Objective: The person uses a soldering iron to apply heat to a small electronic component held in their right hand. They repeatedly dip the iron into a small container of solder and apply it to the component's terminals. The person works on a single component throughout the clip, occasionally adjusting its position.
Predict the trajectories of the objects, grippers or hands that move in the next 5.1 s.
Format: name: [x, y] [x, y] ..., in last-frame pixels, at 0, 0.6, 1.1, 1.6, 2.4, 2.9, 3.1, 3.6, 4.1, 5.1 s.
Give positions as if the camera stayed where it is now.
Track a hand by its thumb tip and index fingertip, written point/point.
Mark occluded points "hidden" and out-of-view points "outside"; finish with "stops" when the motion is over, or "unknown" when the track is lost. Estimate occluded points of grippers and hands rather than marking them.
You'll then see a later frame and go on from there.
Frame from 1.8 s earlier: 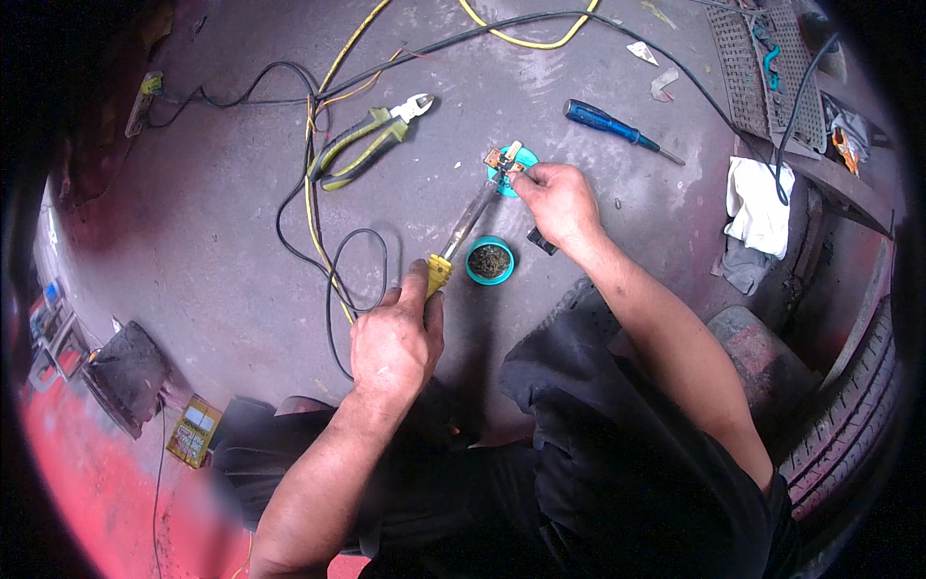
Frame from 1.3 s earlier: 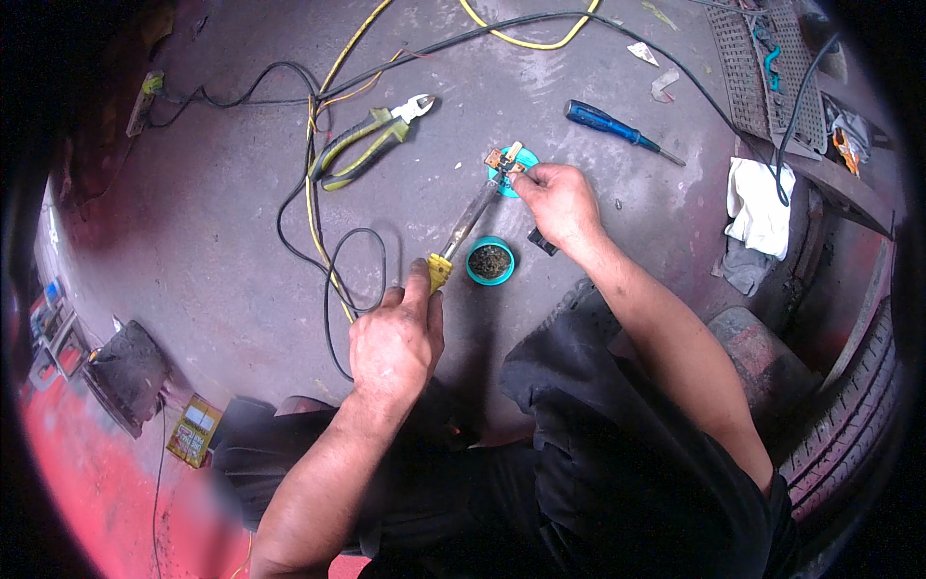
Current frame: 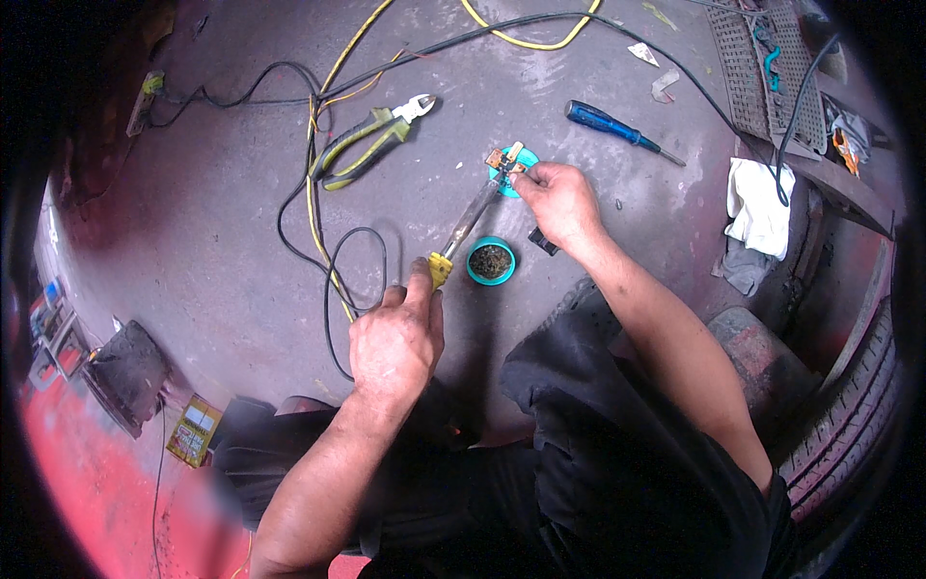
yellow-handled soldering iron: [447, 256] [446, 256] [446, 256] [437, 260] [445, 260] [380, 239] [326, 208] [387, 216] [404, 198] [407, 191]
solder wire: [531, 175] [532, 176] [535, 179] [538, 179] [535, 179] [545, 160] [541, 164] [567, 157] [554, 164] [553, 168]
left hand: [432, 300]/[416, 267] [432, 300]/[417, 266] [432, 300]/[417, 268] [426, 304]/[409, 268] [433, 303]/[418, 270] [365, 289]/[341, 263] [298, 246]/[289, 220] [363, 244]/[346, 222] [378, 222]/[365, 194] [378, 216]/[366, 191]
right hand: [514, 176]/[523, 191] [515, 177]/[527, 193] [517, 179]/[528, 195] [520, 177]/[526, 192] [518, 181]/[524, 187] [530, 173]/[540, 157] [528, 171]/[532, 156] [551, 167]/[556, 145] [539, 169]/[546, 159] [537, 171]/[545, 163]

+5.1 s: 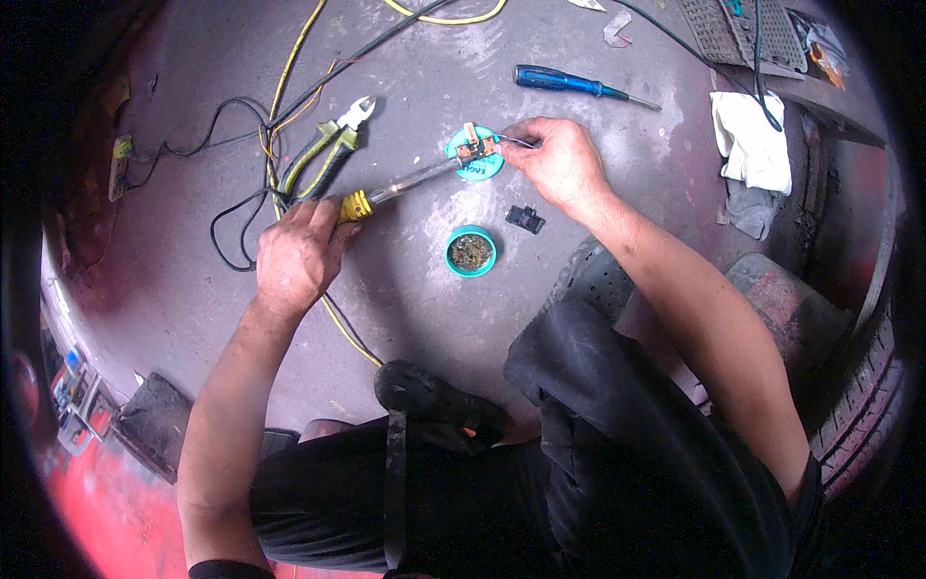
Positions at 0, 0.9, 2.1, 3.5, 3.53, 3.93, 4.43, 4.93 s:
yellow-handled soldering iron: [372, 198] [369, 195] [370, 197] [319, 273] [327, 278] [409, 288] [425, 277] [438, 270]
solder wire: [519, 142] [518, 140] [519, 141] [520, 177] [521, 178] [511, 163] [506, 161] [501, 157]
left hand: [348, 229]/[332, 207] [347, 224]/[329, 199] [344, 224]/[331, 197] [313, 320]/[294, 313] [323, 324]/[306, 320] [411, 327]/[396, 332] [426, 317]/[412, 324] [436, 307]/[425, 330]
right hand: [502, 149]/[510, 139] [502, 150]/[510, 139] [502, 150]/[510, 140] [503, 177]/[507, 169] [501, 177]/[506, 169] [493, 167]/[497, 159] [489, 168]/[495, 157] [483, 166]/[493, 160]

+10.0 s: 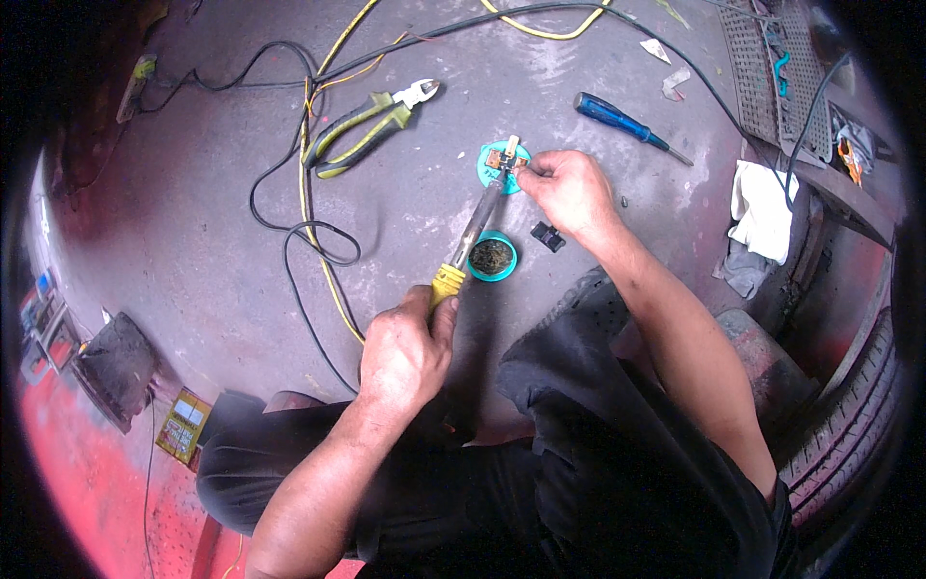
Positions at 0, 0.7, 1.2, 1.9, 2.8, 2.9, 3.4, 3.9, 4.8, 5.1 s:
yellow-handled soldering iron: [457, 263] [458, 263] [459, 264] [452, 264] [298, 271] [282, 289] [336, 316] [343, 314] [344, 311] [315, 328]
small electronic component with copper terminals: [506, 159] [507, 159] [506, 160] [506, 158] [505, 179] [506, 199] [505, 296] [498, 296] [498, 291] [505, 262]
solder wire: [538, 171] [538, 169] [537, 170] [549, 176] [542, 176] [543, 200] [550, 292] [542, 291] [542, 287] [553, 271]
left hand: [452, 303]/[430, 307] [452, 304]/[431, 309] [453, 304]/[431, 310] [447, 303]/[425, 311] [275, 317]/[258, 290] [262, 329]/[244, 298] [305, 341]/[293, 311] [309, 338]/[299, 307] [306, 334]/[297, 305] [288, 366]/[274, 334]
right hand: [519, 176]/[526, 175] [518, 176]/[527, 177] [518, 177]/[526, 178] [526, 180]/[542, 186] [530, 182]/[530, 165] [535, 209]/[532, 186] [533, 295]/[537, 276] [526, 295]/[529, 279] [529, 292]/[527, 271] [538, 284]/[541, 265]

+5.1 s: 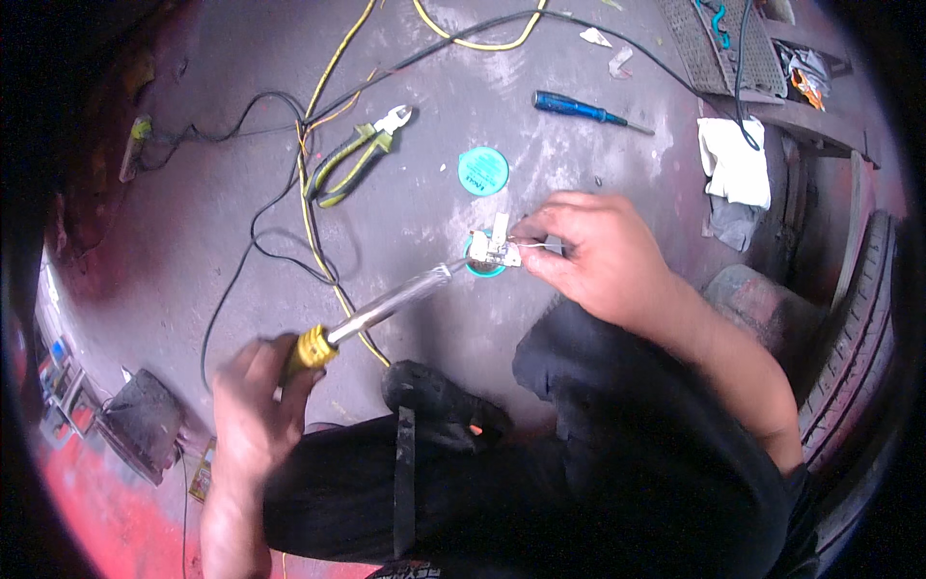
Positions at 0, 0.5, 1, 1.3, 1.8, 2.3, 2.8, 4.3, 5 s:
yellow-handled soldering iron: [334, 336] [390, 393] [400, 394] [401, 392] [405, 390] [405, 391] [334, 395] [397, 394] [398, 393]
small electronic component with copper terminals: [495, 248] [518, 255] [512, 261] [511, 261] [511, 262] [508, 261] [533, 281] [519, 290] [517, 288]
solder wire: [537, 245] [566, 256] [558, 271] [557, 274] [554, 274] [552, 273] [541, 245] [535, 273] [533, 273]
left hand: [313, 374]/[297, 344] [384, 437]/[358, 417] [381, 433]/[361, 410] [387, 433]/[363, 404] [388, 434]/[365, 404] [389, 435]/[366, 406] [336, 436]/[310, 408] [374, 429]/[357, 400] [381, 429]/[359, 400]
right hand: [525, 258]/[526, 242] [544, 262]/[546, 245] [540, 277]/[542, 259] [539, 279]/[540, 260] [538, 280]/[539, 261] [536, 280]/[536, 260] [548, 256]/[531, 239] [539, 277]/[523, 265] [544, 278]/[524, 264]

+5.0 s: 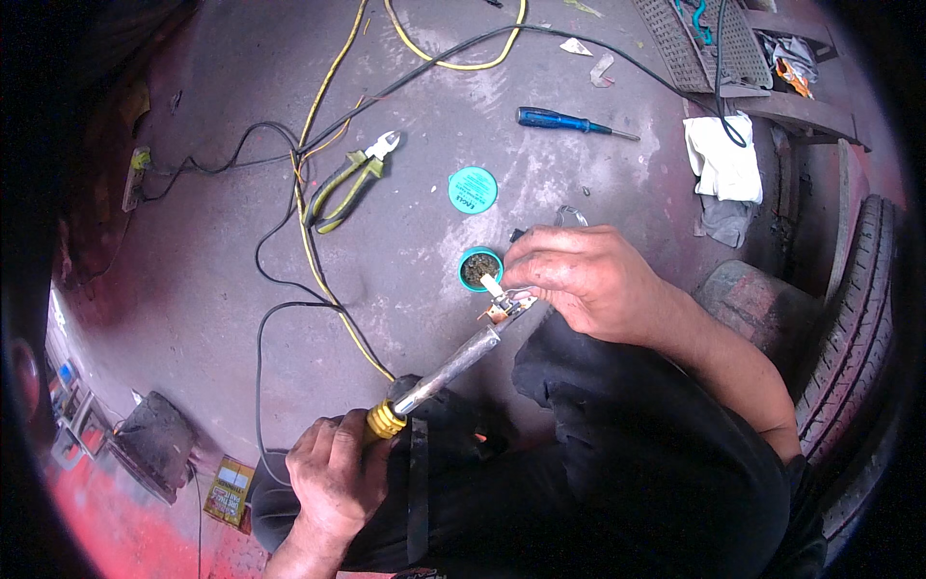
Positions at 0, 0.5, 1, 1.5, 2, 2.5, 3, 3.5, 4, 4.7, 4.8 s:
yellow-handled soldering iron: [401, 407] [402, 409] [320, 383] [348, 386] [390, 398] [397, 395] [398, 395] [388, 398] [324, 385] [322, 377] [358, 348]
small electronic component with copper terminals: [506, 304] [509, 303] [523, 244] [544, 215] [512, 277] [507, 285] [503, 288] [504, 284] [518, 186] [450, 186] [450, 186]
solder wire: [519, 289] [522, 291] [560, 217] [585, 192] [535, 267] [531, 277] [528, 280] [528, 274] [566, 173] [520, 185] [500, 192]
left hand: [386, 441]/[364, 415] [383, 443]/[364, 419] [332, 422]/[300, 405] [350, 420]/[321, 403] [374, 432]/[350, 413] [379, 431]/[357, 413] [379, 428]/[357, 410] [372, 432]/[350, 413] [326, 425]/[291, 409] [335, 413]/[320, 409] [371, 380]/[359, 383]
right hand: [530, 293]/[510, 281] [533, 289]/[510, 280] [540, 234]/[546, 231] [562, 199]/[563, 192] [547, 264]/[527, 249] [538, 275]/[518, 262] [531, 279]/[515, 266] [535, 271]/[513, 258] [536, 182]/[538, 175] [509, 195]/[504, 176] [505, 202]/[499, 185]

